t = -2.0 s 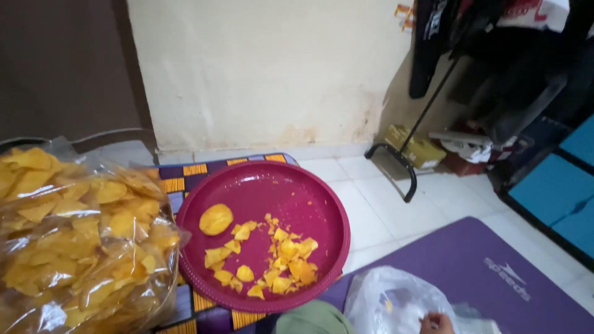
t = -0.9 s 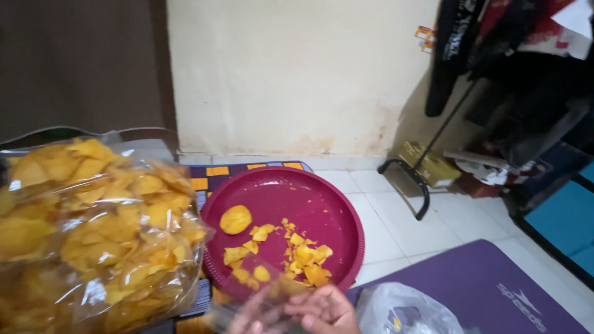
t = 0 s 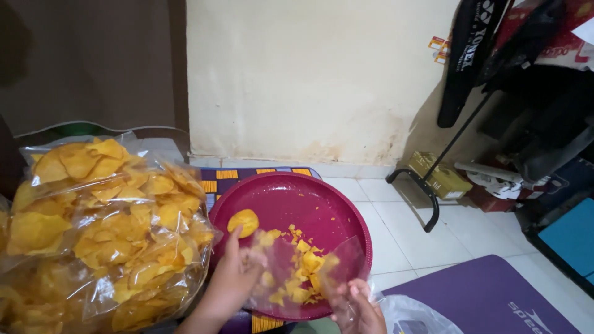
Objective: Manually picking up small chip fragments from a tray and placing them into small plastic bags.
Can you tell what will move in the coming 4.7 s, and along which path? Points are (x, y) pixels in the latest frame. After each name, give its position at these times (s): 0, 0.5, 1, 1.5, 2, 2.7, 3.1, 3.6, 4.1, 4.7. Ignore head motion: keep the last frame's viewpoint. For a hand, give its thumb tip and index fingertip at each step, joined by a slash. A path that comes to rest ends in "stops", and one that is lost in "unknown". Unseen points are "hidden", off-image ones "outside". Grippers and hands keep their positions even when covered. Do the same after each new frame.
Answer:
small clear plastic bag: (340, 271) (339, 275) (288, 281) (277, 294) (271, 310) outside outside outside (277, 314) (284, 331)
small clear plastic bag: (267, 267) (251, 249) (237, 232) stops
left hand: (258, 265)/(244, 223) (240, 246)/(236, 236) (273, 301)/(289, 278) (271, 321)/(287, 303) (270, 327)/(275, 326) outside outside outside (268, 333)/(264, 324) (253, 325)/(251, 298)
right hand: (354, 289)/(350, 285) (348, 300)/(347, 288) (299, 314)/(307, 307) (277, 325)/(283, 307) (282, 319)/(284, 315) (285, 329)/(284, 322) (291, 331)/(292, 331) (303, 318)/(299, 318) (320, 302)/(316, 301) (320, 308)/(319, 308)

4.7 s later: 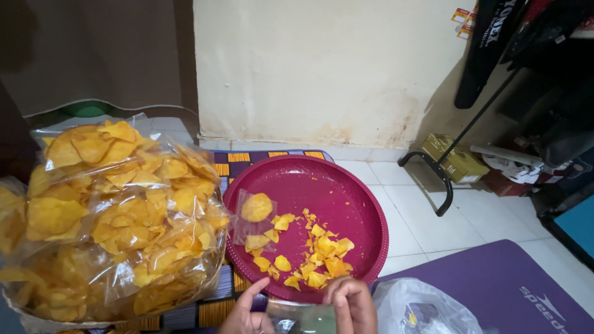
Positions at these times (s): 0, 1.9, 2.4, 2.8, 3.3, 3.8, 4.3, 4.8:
small clear plastic bag: (301, 317) (264, 288) (270, 297) (282, 296) (284, 309) (279, 309) (277, 316) (279, 314)
large round yellow chip: (257, 207) (271, 170) (291, 255) (287, 279) (286, 292) (292, 282) (286, 285) (276, 289)
left hand: (269, 310)/(266, 283) (235, 290)/(240, 288) (252, 297)/(234, 286) (258, 304)/(250, 287) (261, 315)/(239, 299) (258, 309)/(249, 303) (258, 305)/(257, 305) (275, 317)/(257, 296)
right hand: (337, 296)/(337, 296) (284, 169)/(281, 163) (320, 240)/(311, 233) (321, 273)/(313, 266) (327, 287)/(313, 278) (331, 276)/(320, 270) (323, 277)/(313, 273) (312, 281)/(302, 276)

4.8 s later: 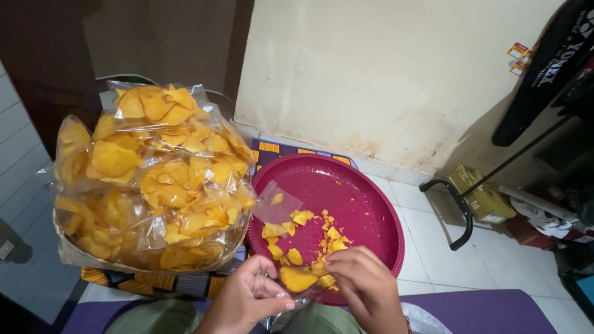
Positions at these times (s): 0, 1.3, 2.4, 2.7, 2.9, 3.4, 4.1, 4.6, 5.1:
small clear plastic bag: (292, 304) (314, 279) (317, 288) (314, 291) (305, 296) (305, 286) (304, 290) (317, 258) (320, 196)
large round yellow chip: (298, 278) (328, 244) (336, 250) (335, 249) (330, 251) (330, 250) (321, 278) (314, 270) (313, 209)
left hand: (288, 306)/(275, 282) (306, 269)/(307, 238) (300, 280)/(297, 262) (301, 285)/(305, 265) (302, 288)/(314, 267) (304, 284)/(304, 268) (303, 256)/(318, 254) (315, 229)/(325, 222) (312, 216)/(311, 193)
right hand: (335, 278)/(327, 271) (339, 259)/(348, 251) (348, 264)/(356, 261) (349, 265)/(358, 263) (344, 268)/(352, 264) (344, 266)/(354, 261) (341, 263)/(337, 259) (332, 265)/(334, 263) (361, 189)/(361, 173)

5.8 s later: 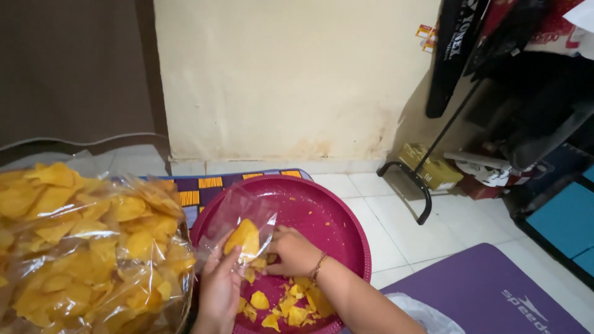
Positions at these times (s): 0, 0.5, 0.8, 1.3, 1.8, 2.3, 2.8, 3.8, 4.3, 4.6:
small clear plastic bag: (243, 225) (242, 230) (241, 228) (243, 229) (244, 231) (253, 237) (249, 235) (259, 247) (264, 249) (263, 253)
large round yellow chip: (243, 239) (241, 241) (241, 242) (242, 242) (244, 243) (247, 245) (245, 248) (254, 253) (259, 259) (257, 264)
small orange-yellow chip fragment: hidden hidden hidden hidden hidden hidden hidden (277, 234) (272, 241) (271, 245)
left hand: (238, 249)/(236, 232) (237, 253)/(235, 234) (236, 253)/(233, 233) (239, 252)/(234, 232) (238, 254)/(236, 234) (244, 254)/(240, 233) (243, 256)/(237, 234) (253, 257)/(251, 236) (253, 254)/(259, 239) (255, 254)/(259, 245)
right hand: (265, 275)/(267, 262) (263, 298)/(249, 272) (258, 294)/(252, 279) (256, 290)/(267, 284) (271, 315)/(252, 308) (312, 292)/(305, 257) (300, 293)/(280, 271) (287, 233)/(287, 226) (284, 246)/(283, 239) (283, 254)/(279, 244)

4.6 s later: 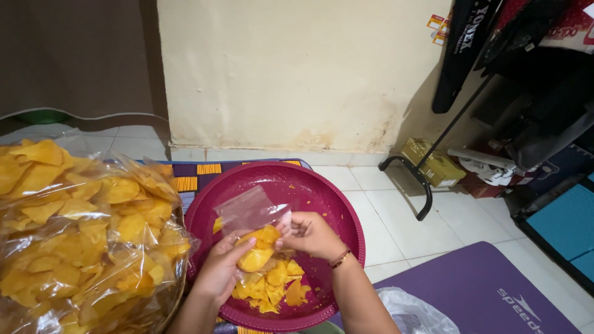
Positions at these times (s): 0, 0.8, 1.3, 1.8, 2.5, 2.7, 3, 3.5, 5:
small clear plastic bag: (260, 241) (266, 241) (260, 241) (253, 237) (242, 229) (240, 227) (240, 227) (241, 227) (261, 236)
large round yellow chip: (254, 252) (255, 246) (251, 247) (242, 240) (228, 234) (226, 233) (226, 233) (227, 232) (245, 242)
small orange-yellow chip fragment: (268, 234) (270, 232) (266, 247) (257, 244) (243, 236) (241, 235) (241, 235) (242, 236) (261, 248)
yellow chip fragment: hidden hidden hidden hidden hidden hidden (266, 275) (270, 254) (268, 233)
left hand: (252, 242)/(256, 233) (263, 253)/(245, 235) (257, 245)/(250, 233) (255, 251)/(242, 227) (242, 244)/(226, 226) (242, 243)/(222, 221) (242, 243)/(224, 222) (241, 243)/(223, 222) (260, 256)/(239, 234)
right hand: (280, 244)/(276, 234) (280, 234)/(283, 229) (279, 248)/(279, 243) (291, 233)/(277, 234) (279, 280)/(265, 269) (282, 264)/(279, 263) (274, 294)/(261, 274) (275, 262)/(275, 258) (284, 235)/(278, 217)

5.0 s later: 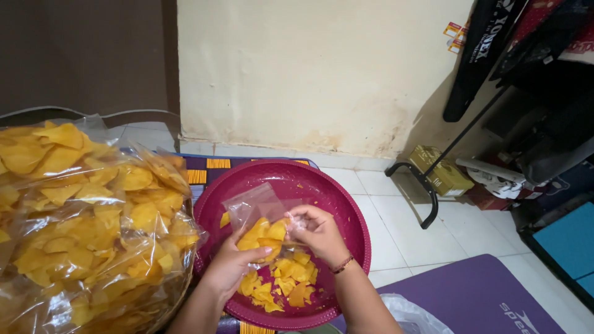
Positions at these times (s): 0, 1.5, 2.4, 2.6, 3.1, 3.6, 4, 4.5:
small clear plastic bag: (269, 232) (260, 219) (260, 221) (259, 220) (264, 225) (264, 220) (257, 209) (259, 213)
large round yellow chip: (253, 237) (244, 225) (246, 227) (245, 225) (251, 231) (246, 225) stops
small orange-yellow chip fragment: (269, 244) (258, 232) (259, 233) (258, 232) (263, 236) (259, 232) (254, 226) (255, 227)
tiny yellow chip fragment: hidden hidden hidden hidden (286, 229) (278, 229) (270, 222) (269, 223)
left hand: (268, 252)/(248, 229) (254, 235)/(249, 219) (256, 237)/(248, 222) (256, 236)/(249, 221) (260, 242)/(253, 227) (255, 233)/(251, 218) (252, 231)/(258, 222) (254, 232)/(255, 220)
right hand: (292, 232)/(288, 215) (275, 252)/(272, 241) (297, 236)/(292, 234) (309, 219)/(303, 217) (290, 223)/(288, 219) (317, 205)/(312, 199) (284, 244)/(272, 234) (281, 241)/(273, 244)

